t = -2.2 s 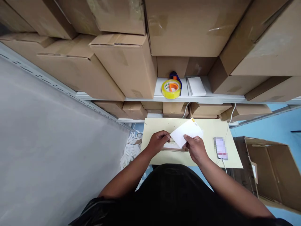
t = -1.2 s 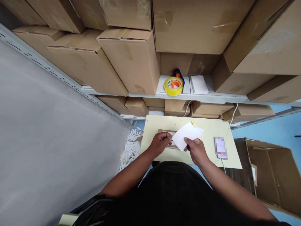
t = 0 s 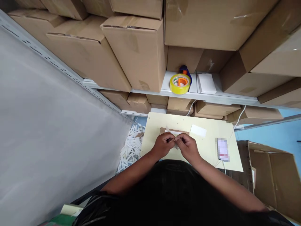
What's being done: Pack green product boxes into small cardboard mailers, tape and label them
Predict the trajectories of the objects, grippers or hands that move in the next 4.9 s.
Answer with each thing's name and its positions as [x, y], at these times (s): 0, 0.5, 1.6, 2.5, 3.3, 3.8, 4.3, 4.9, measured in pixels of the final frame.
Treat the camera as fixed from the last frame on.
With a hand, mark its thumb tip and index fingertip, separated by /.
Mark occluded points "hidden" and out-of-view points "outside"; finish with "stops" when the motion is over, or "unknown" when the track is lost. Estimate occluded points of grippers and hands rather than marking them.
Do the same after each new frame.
white shipping label: [173, 136] [162, 140] [169, 144] [170, 142] [172, 137] stops
left hand: [175, 140]/[174, 144] [141, 147]/[142, 147] [142, 144]/[145, 144] [164, 140]/[166, 139] [166, 134]/[164, 136] [164, 135]/[159, 130] [163, 136]/[162, 134] [162, 140]/[160, 135]
right hand: [176, 139]/[176, 142] [171, 130]/[171, 135] [174, 133]/[176, 139] [183, 141]/[184, 141] [180, 137]/[181, 141] [182, 138]/[188, 134] [182, 138]/[185, 138] [187, 141]/[184, 141]

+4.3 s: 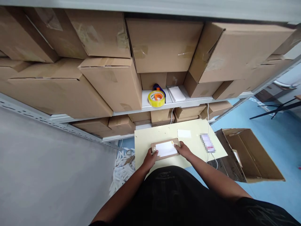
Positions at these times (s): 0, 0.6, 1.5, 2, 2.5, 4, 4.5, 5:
white shipping label: [166, 149] [165, 148] [175, 137] [232, 139] [298, 151] hidden hidden hidden
small brown cardboard mailer: [166, 149] [165, 150] [173, 137] [223, 138] [285, 151] hidden hidden hidden
left hand: [157, 149]/[155, 148] [157, 153]/[154, 150] [163, 140]/[161, 134] [221, 140]/[213, 131] [288, 145]/[275, 138] [257, 155]/[249, 156] outside/[223, 219] outside
right hand: [175, 144]/[177, 144] [179, 146]/[177, 147] [194, 140]/[189, 138] [259, 153]/[243, 147] outside [273, 153]/[264, 155] [245, 176]/[238, 175] [198, 216]/[196, 210]

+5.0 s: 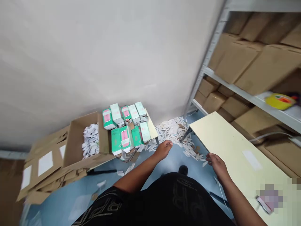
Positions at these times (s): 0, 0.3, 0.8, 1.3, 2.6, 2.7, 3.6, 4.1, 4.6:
green and pink product box: [125, 138] [125, 138] [125, 136] [124, 138] [151, 121] [162, 121] [241, 130] [235, 129] [231, 135]
left hand: [172, 144]/[173, 145] [154, 136]/[153, 136] [128, 142]/[123, 139] [121, 140]/[119, 139] [148, 126]/[147, 122] [158, 125]/[157, 122] [233, 132]/[231, 128] [227, 123]/[225, 125] [234, 131]/[238, 126]
right hand: [209, 153]/[206, 155] [181, 134]/[180, 137] [143, 136]/[145, 139] [123, 139]/[128, 139] [150, 117]/[150, 119] [162, 116]/[161, 119] [250, 126]/[260, 124] [232, 126]/[243, 126] [229, 136]/[239, 133]

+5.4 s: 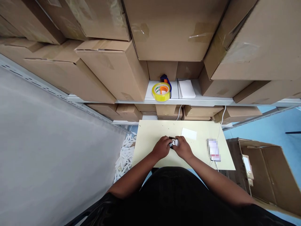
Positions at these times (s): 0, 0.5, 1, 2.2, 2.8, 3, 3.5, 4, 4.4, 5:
green and pink product box: [174, 143] [176, 143] hidden [180, 129] stops
pale blue tumbler: [173, 143] [175, 142] [172, 136] [180, 149] [163, 151] [164, 151] [172, 145] [177, 157] [182, 157] [208, 145]
left hand: [167, 145]/[172, 143] [176, 148]/[172, 141] [174, 138]/[170, 127] [185, 145]/[176, 137] [164, 149]/[164, 137] [166, 149]/[166, 140] [178, 152]/[171, 139] [174, 157]/[180, 148] [180, 151]/[185, 150] [184, 115]/[179, 115]
right hand: [175, 145]/[174, 137] [176, 151]/[175, 139] unknown

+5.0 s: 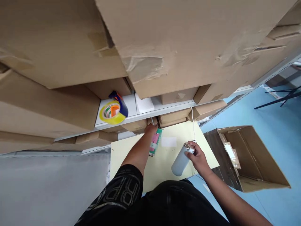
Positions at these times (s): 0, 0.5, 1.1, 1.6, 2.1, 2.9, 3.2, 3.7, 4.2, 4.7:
green and pink product box: [155, 142] [155, 146] [149, 157] [156, 159] [156, 157] [136, 153] [120, 149] stops
pale blue tumbler: [182, 159] [170, 148] [153, 155] [156, 158] hidden hidden hidden hidden hidden hidden
left hand: [158, 126]/[154, 127] [149, 138]/[149, 142] [147, 159]/[146, 162] [149, 163]/[148, 165] [151, 160]/[151, 149] [132, 161]/[130, 152] [115, 156]/[114, 148] [111, 158]/[111, 152] [140, 183]/[142, 182] [148, 174]/[150, 173]
right hand: [186, 152]/[188, 143] [175, 139]/[179, 130] [151, 160]/[153, 146] [159, 163]/[159, 150] [160, 164]/[158, 156] [141, 163]/[140, 149] [125, 159]/[125, 145] [127, 160]/[129, 148] [170, 149]/[170, 144] [163, 157]/[162, 154]

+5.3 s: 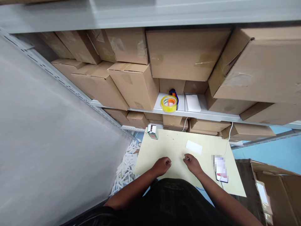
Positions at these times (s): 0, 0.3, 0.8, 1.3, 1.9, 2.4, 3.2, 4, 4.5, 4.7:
tape dispenser with yellow roll: [169, 102] [169, 102] [169, 102] [169, 102] [169, 102] [169, 102] [169, 102] [170, 102] [189, 117] [193, 153]
left hand: [170, 164]/[171, 164] [170, 167]/[171, 167] [164, 168]/[165, 167] [153, 172]/[155, 171] [160, 170]/[160, 169] [157, 180]/[158, 179] outside [122, 220]/[125, 216] [137, 197]/[140, 196] [141, 194]/[143, 193]
right hand: [185, 159]/[184, 157] [185, 161]/[184, 159] [185, 164]/[184, 163] [179, 170]/[179, 167] [185, 164]/[184, 162] [177, 157]/[176, 155] [131, 201]/[134, 193] [169, 100]/[176, 101] [188, 120]/[195, 118] [197, 156]/[200, 155]

